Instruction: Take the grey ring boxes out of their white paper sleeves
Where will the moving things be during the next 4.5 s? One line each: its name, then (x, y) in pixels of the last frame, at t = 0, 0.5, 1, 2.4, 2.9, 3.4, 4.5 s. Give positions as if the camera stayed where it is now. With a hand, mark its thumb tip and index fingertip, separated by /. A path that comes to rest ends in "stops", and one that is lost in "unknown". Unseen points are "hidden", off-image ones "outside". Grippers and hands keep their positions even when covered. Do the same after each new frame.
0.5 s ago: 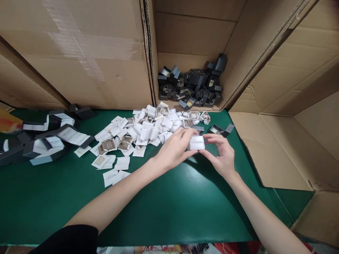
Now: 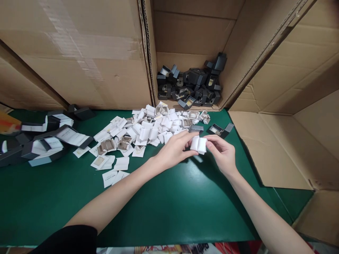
left hand: (199, 154)/(201, 136) (199, 152)/(199, 141) (195, 157)/(200, 145) (190, 141)/(190, 140) (191, 143)/(192, 141) (188, 148)/(191, 148) (189, 149)/(190, 148)
right hand: (207, 143)/(205, 140) (203, 154)/(206, 138) (200, 157)/(199, 148) (202, 150)/(196, 143) (201, 151)/(201, 144) (201, 149)/(198, 142) (200, 150)/(197, 144)

